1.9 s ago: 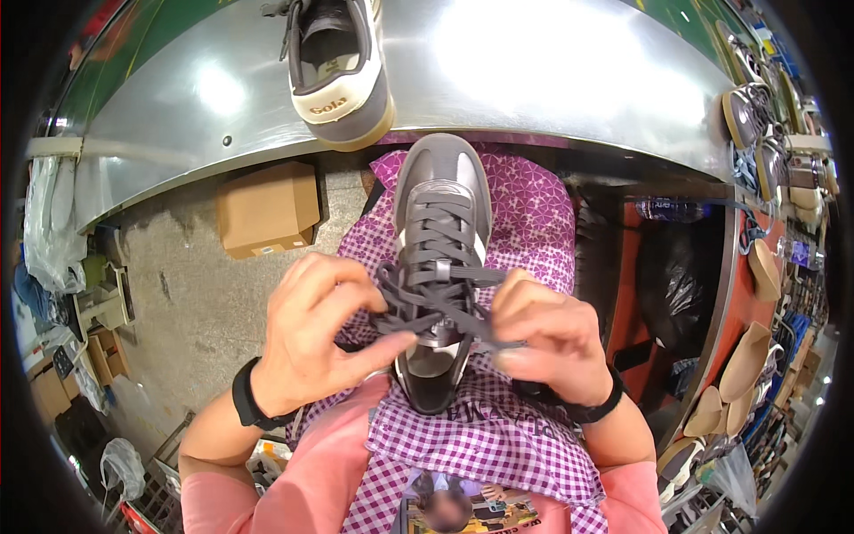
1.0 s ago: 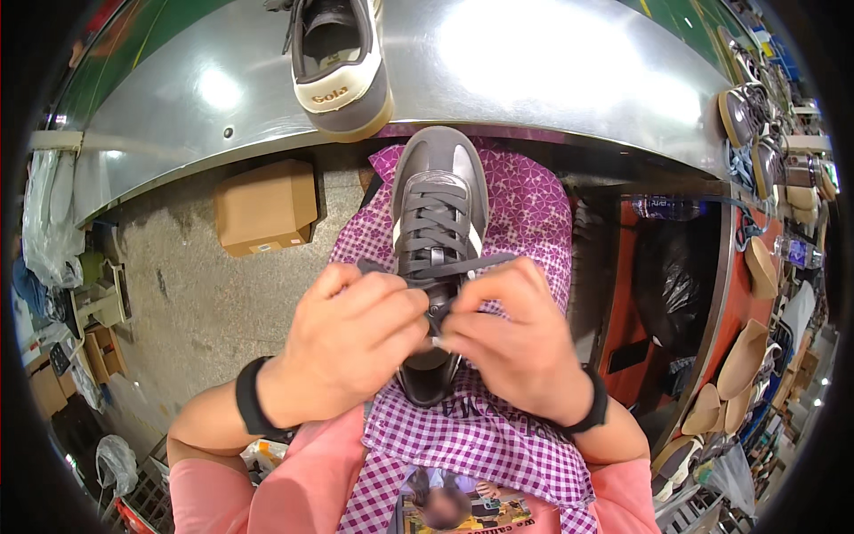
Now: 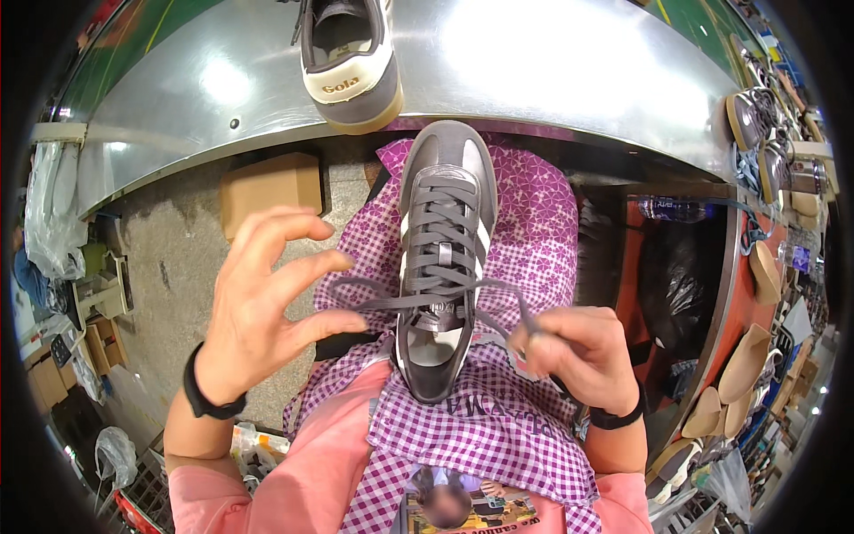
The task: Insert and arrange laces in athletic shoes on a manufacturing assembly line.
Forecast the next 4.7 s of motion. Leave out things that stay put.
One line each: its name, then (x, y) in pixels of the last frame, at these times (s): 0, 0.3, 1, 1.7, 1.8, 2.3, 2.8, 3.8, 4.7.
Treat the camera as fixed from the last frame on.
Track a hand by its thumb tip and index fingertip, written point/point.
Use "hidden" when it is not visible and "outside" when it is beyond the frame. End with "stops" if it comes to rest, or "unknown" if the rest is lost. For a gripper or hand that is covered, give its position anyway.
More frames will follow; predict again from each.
grey sneaker with white stripes: (443, 258) (445, 255) (440, 262) (443, 249) (445, 248) (448, 257) (452, 261) outside outside
grey sneaker with white stripes: (348, 56) (348, 56) (348, 56) (348, 56) (348, 56) (348, 56) (367, 7) outside outside
grey sneaker with white stripes: (747, 119) (747, 119) (747, 119) (747, 119) (747, 119) (747, 119) (747, 119) (747, 119) (679, 40)
grey sneaker with white stripes: (774, 168) (774, 168) (774, 168) (774, 168) (774, 168) (774, 168) (774, 168) (774, 168) outside
left hand: (363, 347)/(349, 303) (461, 355)/(447, 313) (396, 322)/(383, 297) (487, 444)/(479, 418) (488, 442)/(466, 423) (427, 298)/(422, 281) (376, 119)/(406, 38) outside (520, 178)/(547, 120)
right hand: (531, 348)/(520, 339) (545, 316)/(546, 291) (466, 367)/(476, 357) (622, 374)/(660, 329) (516, 404)/(589, 268) (478, 303)/(491, 293) (465, 325)/(499, 252) (769, 140)/(769, 137) (721, 38)/(713, 23)

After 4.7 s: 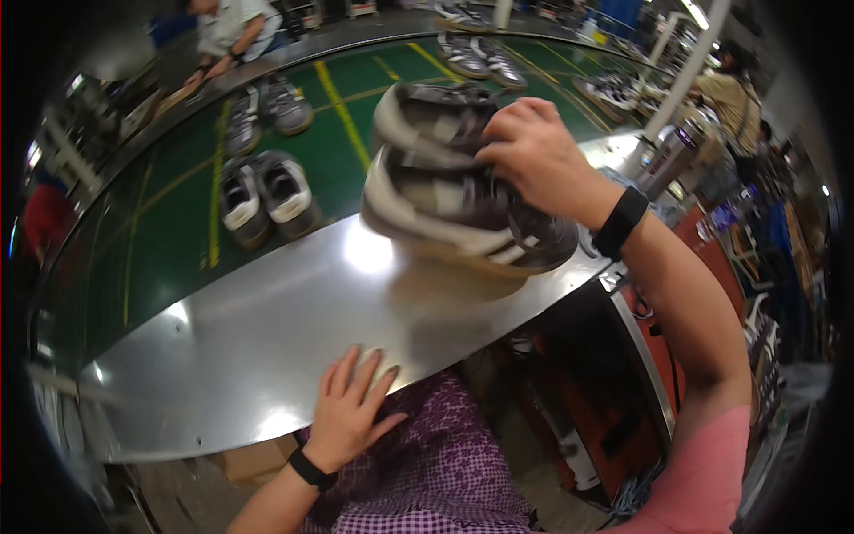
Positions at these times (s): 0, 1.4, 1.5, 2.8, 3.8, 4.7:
grey sneaker with white stripes: (464, 216) (376, 490) (376, 490) (377, 493) (372, 497) (369, 496)
grey sneaker with white stripes: (438, 123) (394, 324) stops
left hand: (397, 420)/(390, 375) outside/(337, 507) outside/(337, 507) (344, 479)/(344, 472) (347, 521)/(331, 515) outside
right hand: (502, 169)/(487, 161) (411, 533)/(385, 488) (411, 533)/(384, 489) (367, 486)/(373, 478) (388, 506)/(401, 499) (409, 530)/(381, 524)

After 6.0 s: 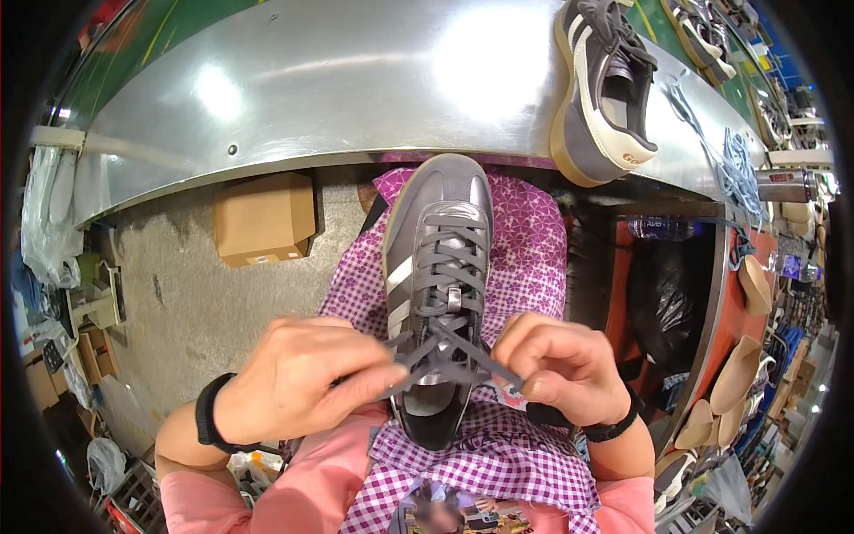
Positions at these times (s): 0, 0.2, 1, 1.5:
left hand: (394, 381)/(382, 367) (408, 324)/(407, 300) (408, 395)/(384, 349) (393, 423)/(375, 410)
right hand: (506, 396)/(514, 383) (482, 375)/(492, 364) (529, 418)/(516, 402) (496, 445)/(481, 423)

